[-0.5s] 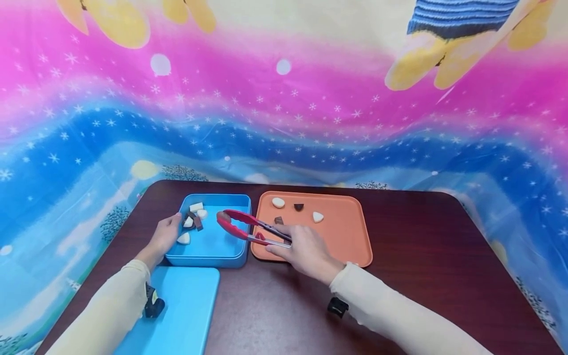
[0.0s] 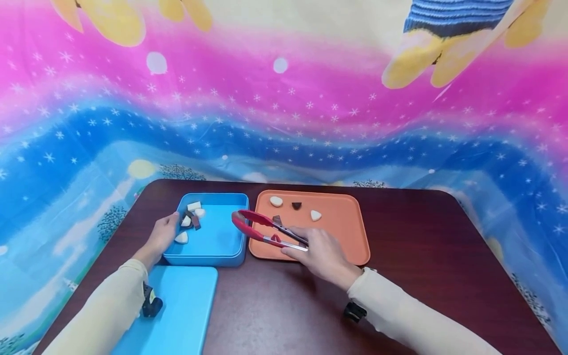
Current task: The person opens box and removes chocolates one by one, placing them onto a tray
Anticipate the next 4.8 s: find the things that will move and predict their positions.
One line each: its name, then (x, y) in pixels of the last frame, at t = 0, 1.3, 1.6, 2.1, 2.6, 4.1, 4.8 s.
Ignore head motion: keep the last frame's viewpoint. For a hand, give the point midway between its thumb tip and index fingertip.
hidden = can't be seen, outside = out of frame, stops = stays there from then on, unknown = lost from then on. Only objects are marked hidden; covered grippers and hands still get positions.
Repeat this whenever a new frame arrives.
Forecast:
red-tipped metal tongs: (272, 232) (335, 246) (349, 249) (366, 249) (368, 242) (271, 225) (240, 230)
brown oval chocolate: (240, 218) (301, 226) (316, 228) (335, 228) stops
right hand: (286, 239) (351, 257) (364, 260) (381, 260) (379, 253) (279, 230) (248, 236)

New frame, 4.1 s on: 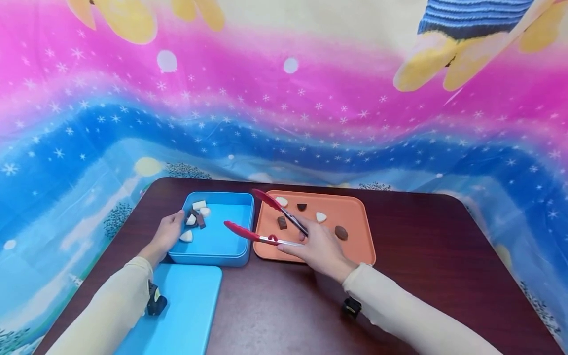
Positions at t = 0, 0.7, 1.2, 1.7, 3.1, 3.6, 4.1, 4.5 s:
red-tipped metal tongs: (277, 226) (246, 231) (233, 234) (222, 238) (220, 237) (227, 236) (234, 234) (246, 234)
white triangular chocolate: (186, 236) (186, 236) (186, 236) (186, 236) (189, 231) (197, 229) (202, 224) (212, 221)
right hand: (285, 231) (254, 236) (240, 236) (231, 240) (227, 243) (238, 242) (246, 240) (257, 240)

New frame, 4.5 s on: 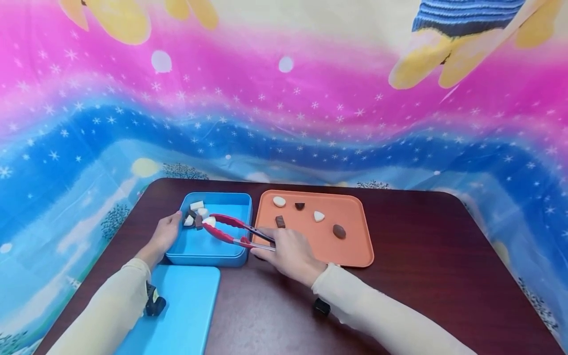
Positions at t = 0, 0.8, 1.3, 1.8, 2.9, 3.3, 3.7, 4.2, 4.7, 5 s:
red-tipped metal tongs: (243, 234) (266, 237) (293, 242) (314, 245) (329, 243) (329, 242) (329, 242) (329, 241) (315, 237) (303, 234)
white triangular chocolate: (209, 222) (230, 223) (257, 226) (279, 228) (297, 226) stops
right hand: (255, 240) (280, 244) (307, 251) (329, 254) (341, 249) (341, 250) (342, 249) (341, 247) (326, 241) (315, 241)

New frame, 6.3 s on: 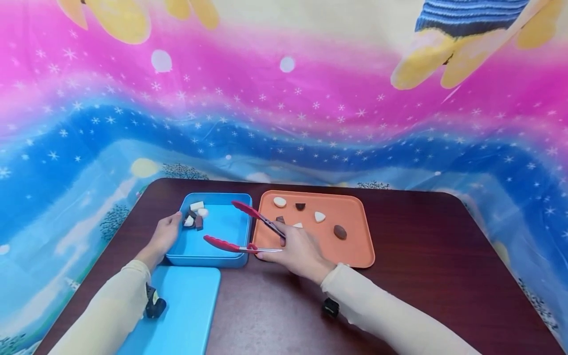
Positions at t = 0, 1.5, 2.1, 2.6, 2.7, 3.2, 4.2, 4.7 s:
red-tipped metal tongs: (257, 234) (222, 228) (219, 230) (221, 231) (223, 232) (233, 234) (268, 239) (297, 236)
white rounded chocolate: (188, 221) (188, 221) (188, 221) (191, 220) (192, 222) (197, 222) (230, 221) (259, 215)
right hand: (266, 240) (230, 232) (226, 235) (233, 237) (235, 238) (245, 240) (281, 246) (312, 247)

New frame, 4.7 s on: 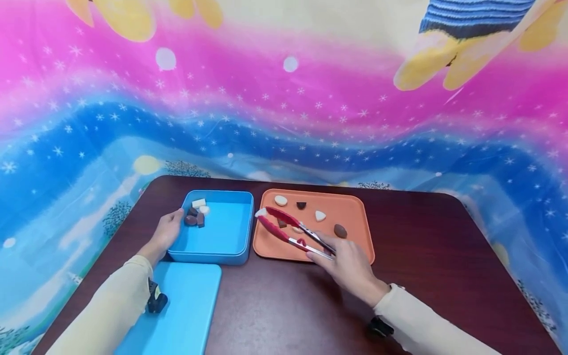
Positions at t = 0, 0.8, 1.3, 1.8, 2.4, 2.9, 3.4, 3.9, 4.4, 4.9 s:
red-tipped metal tongs: (298, 235) (338, 233) (355, 233) (367, 228) (370, 229) (376, 228) (376, 229) (365, 230) (347, 227) (325, 228)
white rounded chocolate: (261, 213) (303, 208) (320, 207) (336, 204) (340, 206) (344, 210) stops
right hand: (313, 245) (353, 243) (368, 241) (381, 237) (382, 238) (388, 237) (388, 237) (376, 238) (360, 237) (335, 237)

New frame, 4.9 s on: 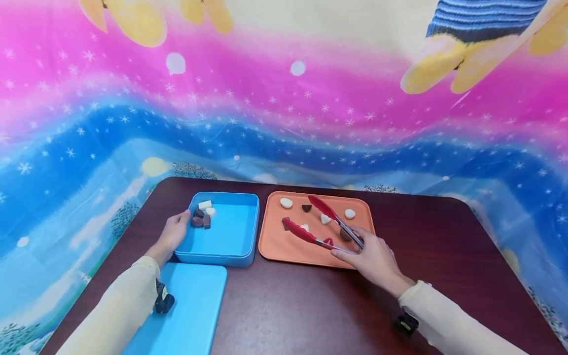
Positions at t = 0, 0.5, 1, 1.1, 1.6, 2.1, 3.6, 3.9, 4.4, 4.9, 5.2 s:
red-tipped metal tongs: (331, 231) (307, 228) (280, 228) (275, 230) (250, 231) (236, 232) (231, 229) (236, 231) (249, 235) (266, 238) (275, 238)
brown rectangular chocolate: (207, 222) (207, 222) (207, 222) (207, 222) (207, 222) (207, 222) (201, 216) (203, 216) (212, 218) (224, 219) (233, 217)
right hand: (341, 240) (318, 234) (287, 237) (282, 237) (259, 239) (245, 238) (244, 239) (247, 241) (262, 245) (279, 246) (289, 246)

